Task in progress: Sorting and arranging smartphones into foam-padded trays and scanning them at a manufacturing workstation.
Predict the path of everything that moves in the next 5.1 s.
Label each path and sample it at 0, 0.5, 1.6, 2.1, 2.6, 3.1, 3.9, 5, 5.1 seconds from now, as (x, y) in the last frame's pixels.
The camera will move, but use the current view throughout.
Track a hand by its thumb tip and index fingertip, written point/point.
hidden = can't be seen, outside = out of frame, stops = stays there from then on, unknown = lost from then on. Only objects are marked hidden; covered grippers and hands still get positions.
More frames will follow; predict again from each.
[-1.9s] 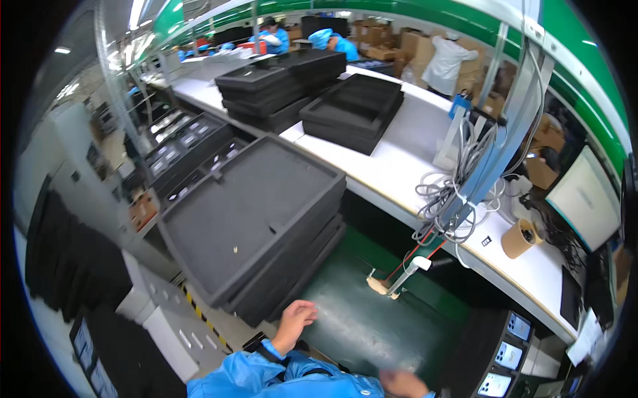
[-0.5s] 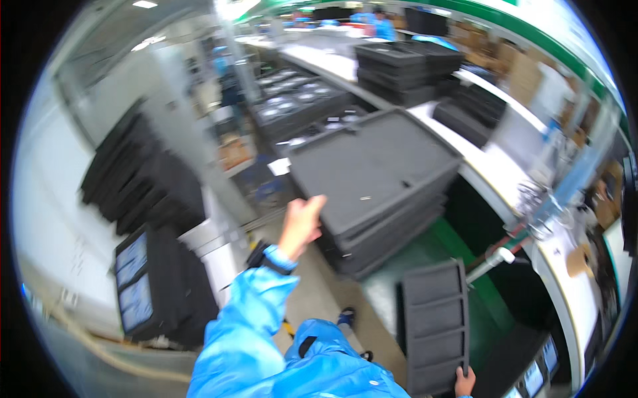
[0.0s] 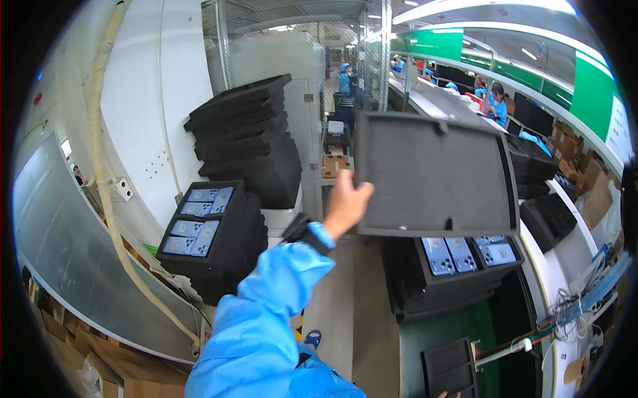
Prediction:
large flat black foam tray: (436, 175) (256, 70) (279, 90) stops
four-slot black foam tray: (450, 370) (449, 390) stops
light blue smartphone: (438, 256) (438, 256) (438, 256) (438, 260) (433, 262) (440, 226) (447, 382) (452, 380) (452, 380)
light blue smartphone: (461, 254) (461, 254) (461, 254) (461, 254) (452, 242) (498, 245) outside hidden hidden
light blue smartphone: (497, 254) (497, 254) (497, 254) (497, 254) (497, 254) (497, 254) (497, 254) (488, 262) (487, 262)
left hand: (367, 185)/(352, 176) (189, 106)/(196, 108) unknown
right hand: (446, 391)/(460, 393) (377, 354)/(386, 353) (354, 370)/(355, 371) (438, 368)/(440, 365) (446, 253)/(461, 244) (494, 249)/(502, 249) outside (485, 278)/(492, 251) (487, 280)/(492, 252)

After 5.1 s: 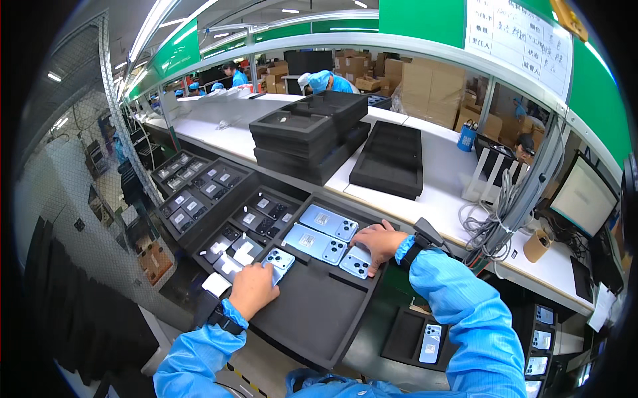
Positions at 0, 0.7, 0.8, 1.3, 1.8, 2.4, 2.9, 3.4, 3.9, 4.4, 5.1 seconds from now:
light blue smartphone: (275, 266) (380, 339) (423, 346) (403, 337) (407, 336) (407, 336) hidden hidden hidden hidden hidden
light blue smartphone: (358, 259) (449, 287) (449, 329) (452, 355) (452, 337) (452, 337) (452, 337) (452, 337) hidden hidden hidden
four-slot black foam tray: (390, 154) (390, 154) (390, 154) (390, 154) (390, 154) (396, 202) (407, 349) (410, 352) (428, 344) (414, 344) (414, 344)
left hand: (274, 285)/(267, 273) (357, 334)/(384, 330) (389, 341)/(416, 345) (394, 346)/(393, 338) (393, 377)/(394, 370) (356, 379)/(359, 373) (362, 335)/(386, 337) (376, 343)/(362, 330) (401, 356)/(391, 342) (308, 312)/(312, 303) (323, 264)/(327, 234)
right hand: (373, 275)/(353, 243) (439, 295)/(443, 287) (447, 327)/(445, 322) (448, 356)/(452, 349) (416, 304)/(418, 294) (438, 267)/(445, 259) (469, 379)/(468, 369) (471, 356)/(483, 350) (479, 340)/(488, 332) (362, 245)/(361, 230) (341, 240)/(355, 220)

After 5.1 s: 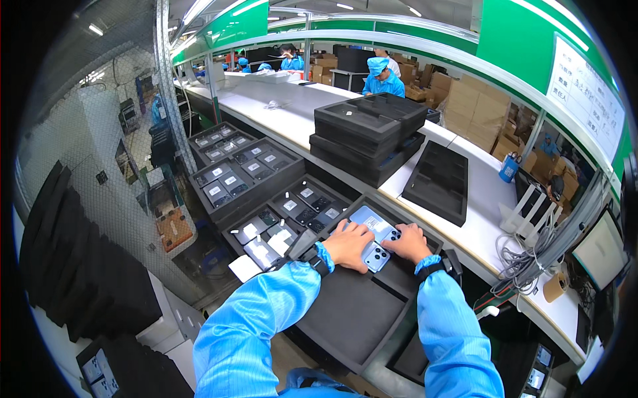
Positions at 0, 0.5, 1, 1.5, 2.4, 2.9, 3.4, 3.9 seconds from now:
large divided black foam tray: (359, 279) (359, 279) (359, 279) (359, 279) (359, 279) (348, 275) (131, 246) hidden
light blue smartphone: (367, 252) (370, 255) (369, 252) (375, 364) (447, 362) (442, 359) stops
light blue smartphone: (377, 225) (371, 225) (423, 219) outside (483, 380) stops
left hand: (362, 268)/(371, 239) (356, 268)/(368, 245) (358, 251)/(367, 242) (376, 370)/(375, 344) (438, 372)/(444, 358) (342, 362)/(326, 363) (100, 385)/(95, 378) (156, 374)/(143, 365)
right hand: (382, 247)/(397, 229) (374, 233)/(385, 217) (426, 236)/(433, 225) outside/(458, 397) (470, 386)/(466, 380) (459, 342)/(445, 338) (298, 277)/(279, 243) (44, 182)/(55, 181)

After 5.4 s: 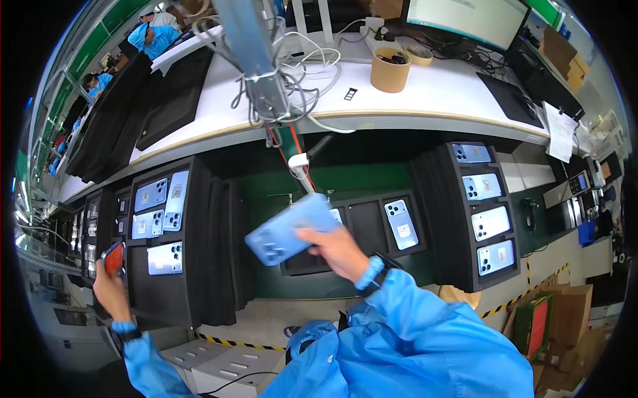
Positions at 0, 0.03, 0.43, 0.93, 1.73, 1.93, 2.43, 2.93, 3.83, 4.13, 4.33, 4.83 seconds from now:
black foam tray with short dividers: (175, 98) (175, 98) (175, 98) (175, 98) (157, 103) (204, 135) (340, 252) (352, 227) (332, 239) stops
light blue smartphone: (113, 260) (108, 262) (310, 241) (295, 241) (264, 256) (264, 256) hidden hidden hidden hidden hidden hidden
light blue smartphone: (292, 229) (314, 228) (374, 224) (364, 220) (364, 220) (364, 220) (364, 220) hidden hidden hidden hidden hidden
light blue smartphone: (164, 259) (164, 259) (164, 259) (164, 259) (164, 259) (164, 259) (164, 259) (164, 259) (178, 256) (161, 262) (149, 295) (321, 247)
light blue smartphone: (176, 200) (176, 200) (176, 200) (176, 200) (176, 200) (176, 200) (176, 200) (176, 200) (188, 206) (182, 206) (184, 209) (409, 226)
left hand: (112, 271)/(106, 261) (105, 276)/(98, 265) (302, 265)/(305, 256) (291, 262)/(300, 252) (254, 315)/(255, 301) (223, 302)/(222, 270) (280, 273)/(264, 265) (291, 257)/(285, 261) (183, 270)/(172, 242) (160, 271)/(152, 262) (142, 305)/(133, 297) (318, 249)/(315, 240)
right hand: (293, 237)/(291, 225) (321, 233)/(318, 224) (376, 237)/(365, 236) (364, 257)/(354, 259) (176, 139)/(173, 128) (270, 230)/(255, 219) (412, 240)/(419, 221) (413, 204)/(418, 198) (211, 203)/(181, 192) (194, 190)/(188, 188) (212, 201)/(196, 197) (415, 225)/(418, 213)

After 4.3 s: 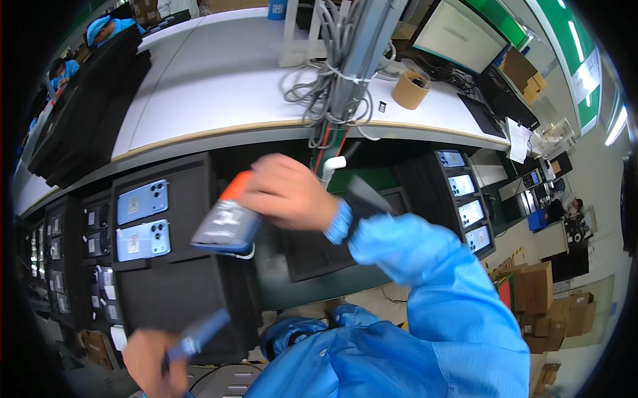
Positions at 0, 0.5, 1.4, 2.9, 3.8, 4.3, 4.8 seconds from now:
light blue smartphone: (197, 336) (334, 247) (346, 240) stops
light blue smartphone: (231, 216) (403, 223) hidden (399, 212) stops
light blue smartphone: (143, 240) (143, 240) (149, 237) (296, 249) (317, 248) stops
light blue smartphone: (143, 201) (143, 201) (137, 203) (367, 238) (377, 233) stops
left hand: (184, 351)/(169, 345) (328, 251)/(322, 243) (153, 249)/(143, 225) (290, 246)/(281, 236) (200, 336)/(193, 340) unknown
right hand: (260, 206)/(247, 201) (406, 223)/(407, 212) (166, 202)/(161, 196) (354, 234)/(355, 233) (329, 220)/(323, 222) (71, 329)/(59, 283) unknown

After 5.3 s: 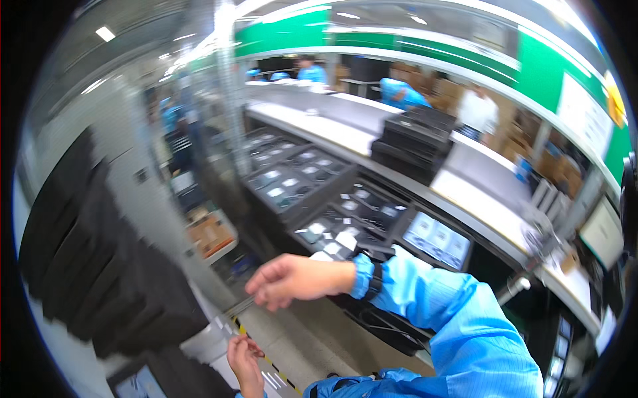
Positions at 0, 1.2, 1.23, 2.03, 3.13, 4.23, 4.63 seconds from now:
black foam tray with white scraps: hidden (402, 271) (412, 288) (471, 345) (464, 354) stops
light blue smartphone: (442, 295) (442, 295) (442, 295) (442, 295) (446, 296) (520, 349) (531, 338)
light blue smartphone: (419, 283) (419, 283) (419, 283) (419, 283) (409, 287) (484, 341) (503, 325)
left hand: (246, 341)/(246, 336) (332, 283)/(328, 259) (347, 306)/(344, 279) (447, 339)/(434, 333) (407, 296)/(422, 283) (481, 340)/(479, 338) (491, 345)/(493, 335)
right hand: (264, 296)/(253, 293) (516, 335)/(500, 325) (519, 340)/(502, 328) (510, 371)/(513, 369) (456, 296)/(453, 292) (512, 356)/(521, 349) (496, 328)/(495, 325)

